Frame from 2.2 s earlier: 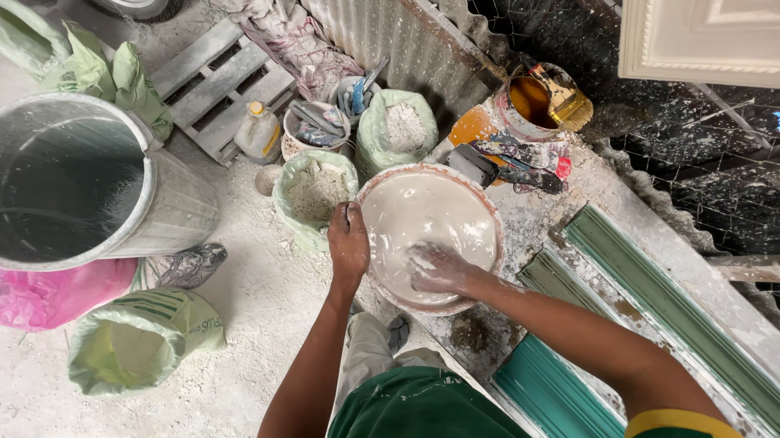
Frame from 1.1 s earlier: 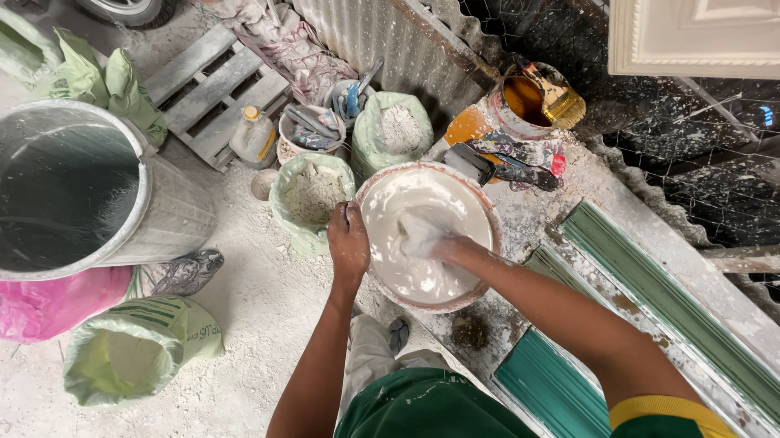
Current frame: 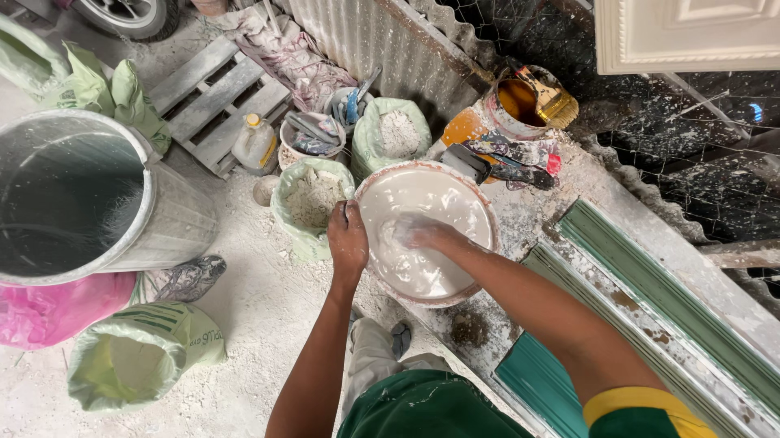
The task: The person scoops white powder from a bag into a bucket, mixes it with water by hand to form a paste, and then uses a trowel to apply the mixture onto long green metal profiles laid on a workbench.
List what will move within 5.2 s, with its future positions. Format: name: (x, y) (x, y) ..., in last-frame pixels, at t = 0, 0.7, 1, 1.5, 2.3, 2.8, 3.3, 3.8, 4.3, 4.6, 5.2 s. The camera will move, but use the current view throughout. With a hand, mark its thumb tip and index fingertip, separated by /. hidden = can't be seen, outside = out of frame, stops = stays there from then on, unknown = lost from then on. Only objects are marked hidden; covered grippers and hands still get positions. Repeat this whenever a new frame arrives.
left hand: (350, 203)/(357, 206) (351, 203)/(357, 205) (351, 203)/(358, 207) (353, 204)/(359, 209) (356, 210)/(361, 212) (361, 215)/(365, 214) (366, 217)/(367, 214) (365, 216)/(365, 212) stops
right hand: (399, 240)/(397, 236) (410, 256)/(406, 249) (409, 260)/(407, 251) (418, 268)/(417, 254) (428, 262)/(428, 244) (427, 270)/(427, 249) (432, 256)/(431, 238) (427, 263)/(437, 264) (409, 272)/(419, 270) (412, 267)/(420, 264) (411, 269)/(419, 263)

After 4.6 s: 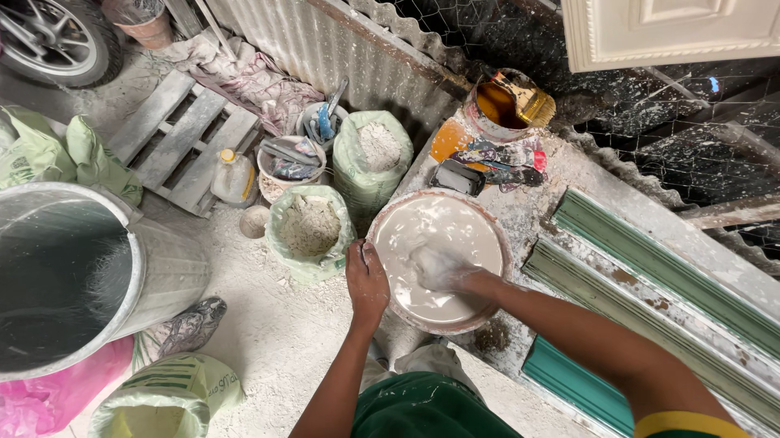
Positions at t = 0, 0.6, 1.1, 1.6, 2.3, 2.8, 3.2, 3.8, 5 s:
right hand: (420, 281)/(426, 276) (417, 281)/(423, 273) (422, 272)/(421, 260) (436, 282)/(449, 277) (426, 264)/(435, 258) (436, 284)/(432, 280) (431, 285)/(423, 282) (426, 292)/(416, 289) (399, 269)/(399, 274)

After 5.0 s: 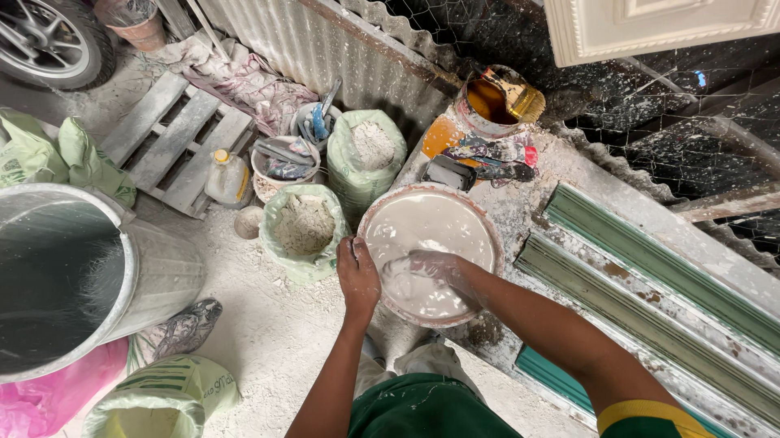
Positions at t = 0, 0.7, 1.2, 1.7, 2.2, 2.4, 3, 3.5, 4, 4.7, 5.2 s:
left hand: (358, 240)/(362, 240) (358, 241)/(362, 240) (358, 241)/(362, 240) (359, 240)/(362, 239) (359, 241)/(362, 239) (358, 240)/(362, 239) (372, 242)/(357, 228) (383, 240)/(380, 227) (371, 242)/(363, 233) (318, 230)/(307, 237) (313, 239)/(294, 215)
right hand: (393, 266)/(393, 271) (414, 264)/(410, 256) (408, 283)/(411, 273) (421, 287)/(422, 279) (419, 257)/(423, 257) (417, 235)/(408, 234) (396, 234)/(399, 220) (390, 231)/(387, 229) (401, 238)/(395, 231) (399, 273)/(411, 267) (399, 274)/(410, 273)

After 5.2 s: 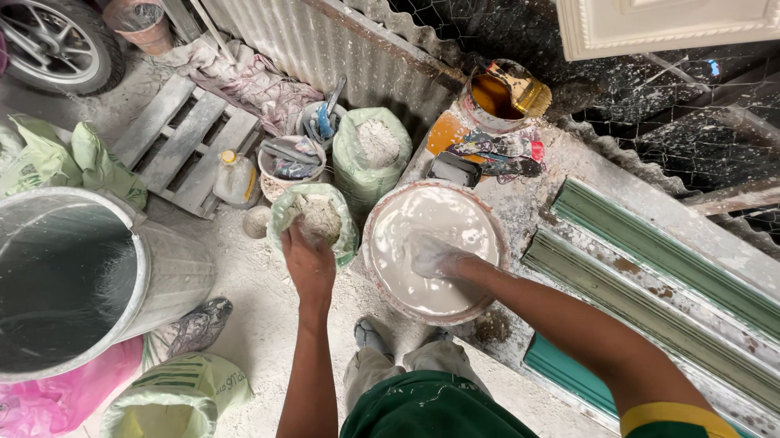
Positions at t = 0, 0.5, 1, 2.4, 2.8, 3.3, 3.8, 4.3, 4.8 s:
left hand: (319, 237)/(300, 214) (352, 224)/(353, 215) stops
right hand: (406, 272)/(417, 270) (400, 276)/(402, 273) (443, 284)/(448, 252) (407, 283)/(415, 279) (415, 276)/(423, 277) (405, 266)/(416, 271) (421, 266)/(422, 266) (418, 268)/(423, 267) (418, 274)/(424, 268)

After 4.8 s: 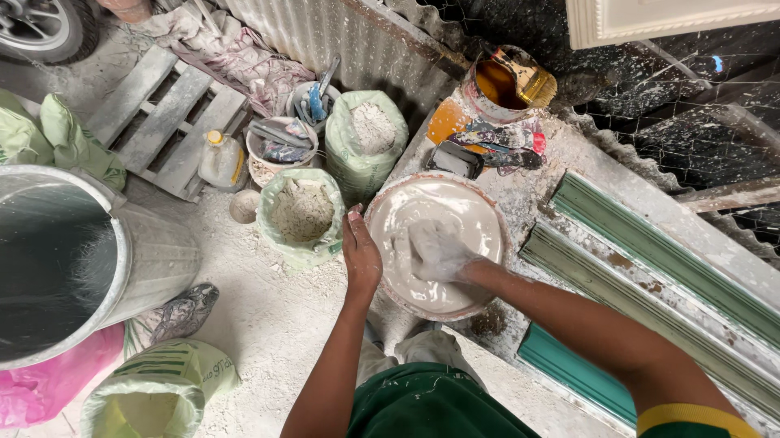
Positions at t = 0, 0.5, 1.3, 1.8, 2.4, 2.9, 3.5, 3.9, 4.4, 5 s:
dark rectangular plastic scoop: (456, 161) (456, 161) (456, 161) (449, 169) (323, 223) (291, 317) (316, 341) (389, 268) (441, 231) hidden
left hand: (352, 213)/(351, 209) (354, 214)/(350, 212) (391, 156)/(387, 153) (432, 170)/(421, 168) (296, 227)/(293, 224) (274, 341)/(254, 333) (298, 368)/(276, 346) (366, 277)/(337, 254) (436, 248)/(439, 213) (423, 239)/(421, 229)
right hand: (415, 265)/(420, 259) (426, 267)/(431, 263) (438, 261)/(448, 261) (413, 293)/(421, 304) (414, 268)/(421, 266) (412, 254)/(417, 252) (418, 237)/(410, 234) (432, 204)/(433, 209) (522, 273)/(519, 264) (599, 367)/(598, 360)

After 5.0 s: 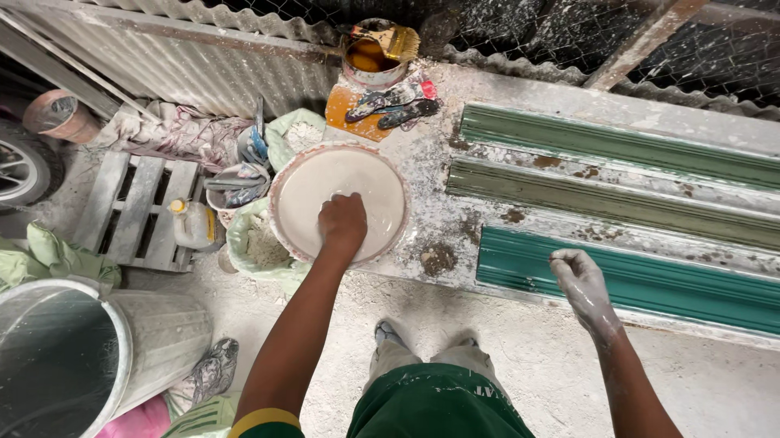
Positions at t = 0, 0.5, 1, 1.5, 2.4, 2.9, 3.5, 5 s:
dark rectangular plastic scoop: hidden hidden (340, 197) (332, 193) (474, 125) (471, 118) (511, 125) outside
left hand: (355, 215)/(351, 208) (331, 214)/(326, 215) (319, 206)/(314, 192) (305, 205)/(307, 196) (433, 135)/(434, 131) (441, 130)/(438, 124) (480, 128)/(472, 117) outside
right hand: (554, 263)/(553, 258) (552, 272)/(548, 268) (540, 264)/(536, 261) (548, 265)/(544, 261) (615, 276)/(609, 274) (616, 272)/(609, 271) (658, 277)/(650, 275) outside

